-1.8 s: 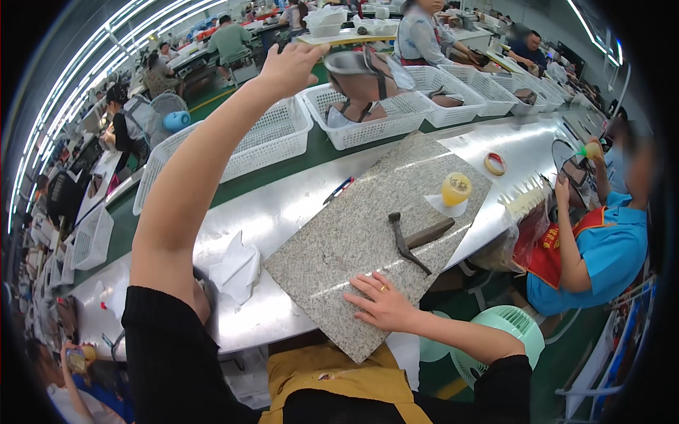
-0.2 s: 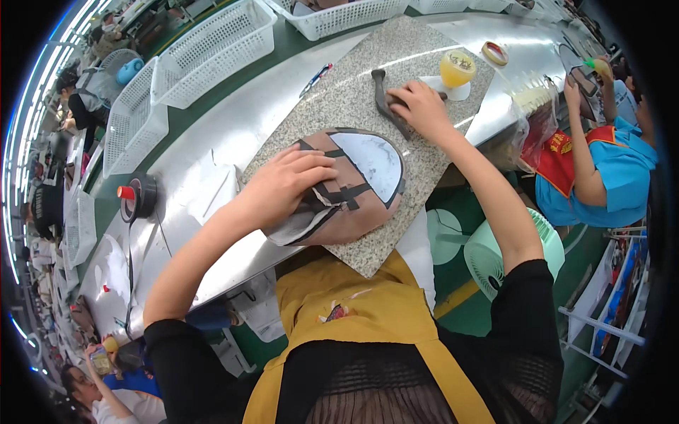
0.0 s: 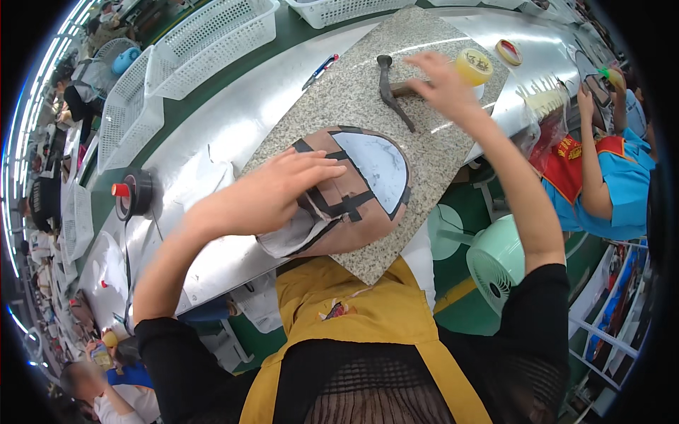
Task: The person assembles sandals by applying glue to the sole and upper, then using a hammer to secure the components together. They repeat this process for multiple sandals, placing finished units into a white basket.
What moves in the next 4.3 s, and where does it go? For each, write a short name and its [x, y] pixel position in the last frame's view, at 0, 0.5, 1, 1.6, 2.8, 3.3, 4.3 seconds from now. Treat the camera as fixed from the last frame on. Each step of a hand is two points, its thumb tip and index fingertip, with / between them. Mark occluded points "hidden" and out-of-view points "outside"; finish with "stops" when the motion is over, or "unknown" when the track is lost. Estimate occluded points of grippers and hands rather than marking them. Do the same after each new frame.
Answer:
brown fur-lined shoe upper with black tape: [339, 193] [343, 195] [343, 195] [327, 195] [351, 191] stops
yellow glue squeeze bottle: [473, 69] [466, 67] [508, 73] [454, 136] [385, 132] [414, 137] [367, 125]
left hand: [290, 189]/[338, 168] [422, 90]/[435, 86] [421, 80]/[431, 85] [330, 170]/[327, 150] [343, 202]/[339, 178] stops
right hand: [412, 77]/[411, 61] [453, 68]/[461, 41] [505, 65]/[508, 52] [466, 141]/[457, 88] [379, 155]/[360, 100] [408, 155]/[391, 106] [368, 148]/[354, 99]

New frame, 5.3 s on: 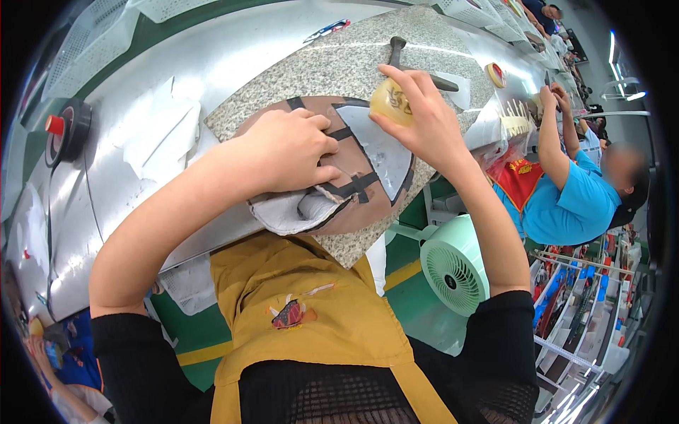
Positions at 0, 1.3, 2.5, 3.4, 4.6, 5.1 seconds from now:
brown fur-lined shoe upper with black tape: [334, 167] [332, 169] [338, 167] [325, 176] [274, 164] [371, 353]
yellow glue squeeze bottle: [393, 103] [426, 176] [479, 85] stops
left hand: [331, 175]/[324, 150] [326, 172]/[325, 147] [320, 178]/[319, 151] [257, 222]/[280, 199] [125, 200]/[163, 162] [366, 332]/[369, 300]
right hand: [381, 122]/[387, 73] [407, 198]/[410, 140] [457, 82]/[482, 62] [447, 190]/[440, 170] [402, 144]/[399, 90] [461, 246]/[429, 226]

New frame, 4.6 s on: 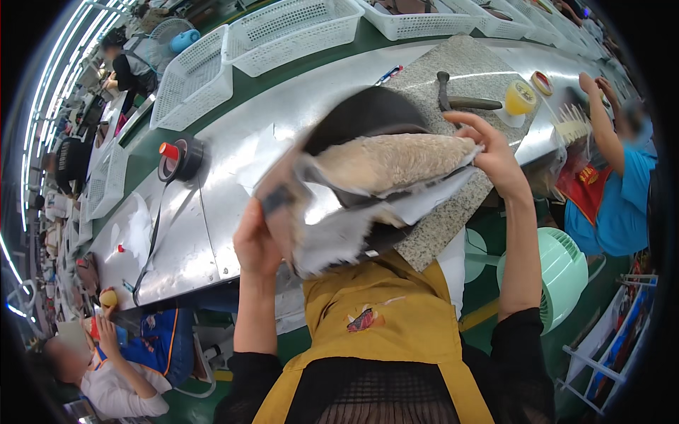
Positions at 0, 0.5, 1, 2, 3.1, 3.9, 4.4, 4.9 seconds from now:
brown fur-lined shoe upper with black tape: [355, 180] [415, 313] [450, 314] [419, 287] [436, 271] [436, 270] [436, 272] [442, 274]
cobbler's hammer: [456, 102] [456, 102] [456, 102] [456, 102] [456, 102] [456, 102] [458, 105] [446, 119]
left hand: [246, 199]/[276, 178] [406, 280]/[419, 271] [429, 316]/[439, 296] [405, 274]/[397, 264] [436, 245]/[438, 240] [425, 254]/[442, 244] [426, 258]/[442, 243] [426, 259]/[434, 250]
right hand: [452, 161]/[443, 118] [495, 229]/[470, 217] [467, 301]/[470, 293] [440, 273]/[447, 266] [454, 246]/[457, 241] [454, 245]/[454, 241] [483, 124]/[478, 105] [451, 128]/[453, 115]

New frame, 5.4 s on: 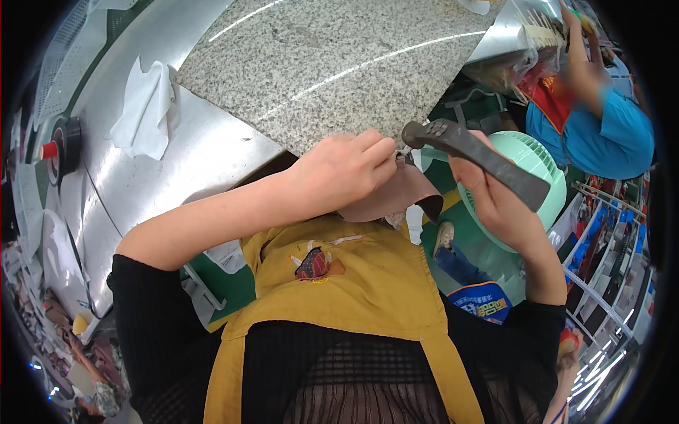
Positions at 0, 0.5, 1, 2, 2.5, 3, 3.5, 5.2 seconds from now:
brown fur-lined shoe upper with black tape: [395, 196] [393, 195] [362, 194] [391, 194] [376, 196] [375, 194] [379, 197] [371, 197]
cobbler's hammer: [472, 157] [463, 159] [414, 172] [449, 173] [427, 183] [425, 173] [415, 177] [403, 186]
left hand: [368, 175]/[390, 156] [360, 175]/[372, 161] [350, 161]/[360, 154] [351, 171]/[369, 161] [347, 170]/[362, 159] [336, 180]/[352, 165] [339, 179]/[354, 169] [325, 182]/[333, 175]
right hand: [453, 164]/[446, 148] [438, 178]/[427, 151] [409, 188]/[408, 163] [434, 191]/[424, 153] [424, 195]/[410, 162] [424, 203]/[405, 159] [417, 207]/[401, 161] [395, 207]/[381, 173]

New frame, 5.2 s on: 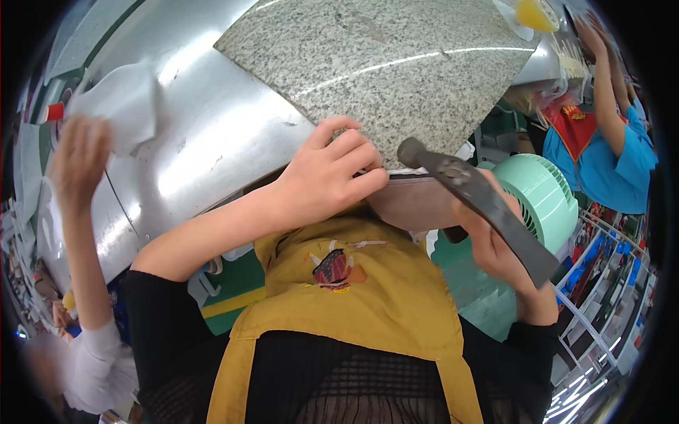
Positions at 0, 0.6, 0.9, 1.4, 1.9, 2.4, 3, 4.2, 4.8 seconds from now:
brown fur-lined shoe upper with black tape: [412, 201] [400, 205] [429, 211] [419, 206] [410, 212] [405, 213] [408, 209] [403, 215] [406, 215]
cobbler's hammer: [475, 199] [443, 206] [503, 189] [476, 202] [457, 223] [458, 227] [469, 225] [467, 220] [481, 213]
left hand: [365, 180]/[376, 174] [370, 179]/[370, 173] [400, 192]/[400, 183] [384, 189]/[398, 181] [381, 190]/[399, 181] [370, 192]/[390, 181] [369, 191]/[382, 183] [385, 188]/[406, 177] [378, 192]/[399, 180]
right hand: [439, 215]/[431, 180] [430, 219]/[416, 183] [481, 206]/[474, 185] [461, 208]/[454, 184] [449, 235]/[447, 189] [447, 224]/[441, 200] [446, 232]/[436, 193] [461, 220]/[456, 194] [455, 225]/[447, 187]

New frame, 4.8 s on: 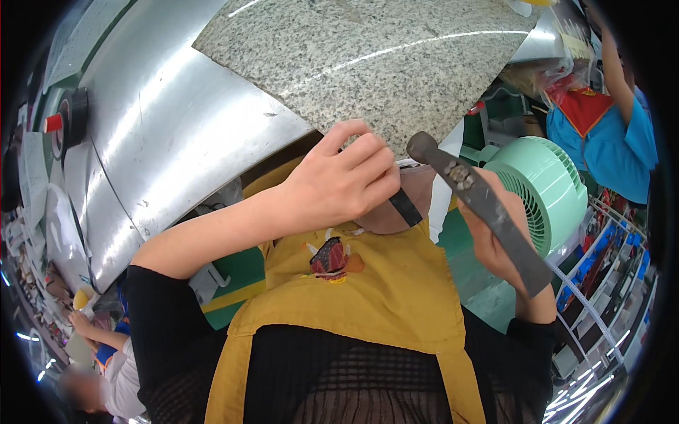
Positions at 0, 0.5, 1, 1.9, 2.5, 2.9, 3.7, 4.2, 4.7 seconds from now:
cobbler's hammer: [477, 201] [443, 217] [467, 201] [484, 211] [463, 214] [457, 213] [490, 190] [488, 207] [468, 206]
left hand: [369, 180]/[389, 167] [363, 182]/[382, 169] [372, 175]/[379, 167] [377, 179]/[399, 167] [372, 188]/[390, 173] [364, 181]/[380, 169] [386, 180]/[391, 175] [383, 175]/[401, 164] [378, 170]/[393, 162]
right hand: [450, 214]/[439, 174] [441, 223]/[429, 185] [450, 205]/[440, 187] [460, 215]/[450, 182] [451, 218]/[440, 182] [443, 216]/[431, 182] [465, 207]/[456, 179] [464, 207]/[459, 185] [450, 207]/[445, 182]

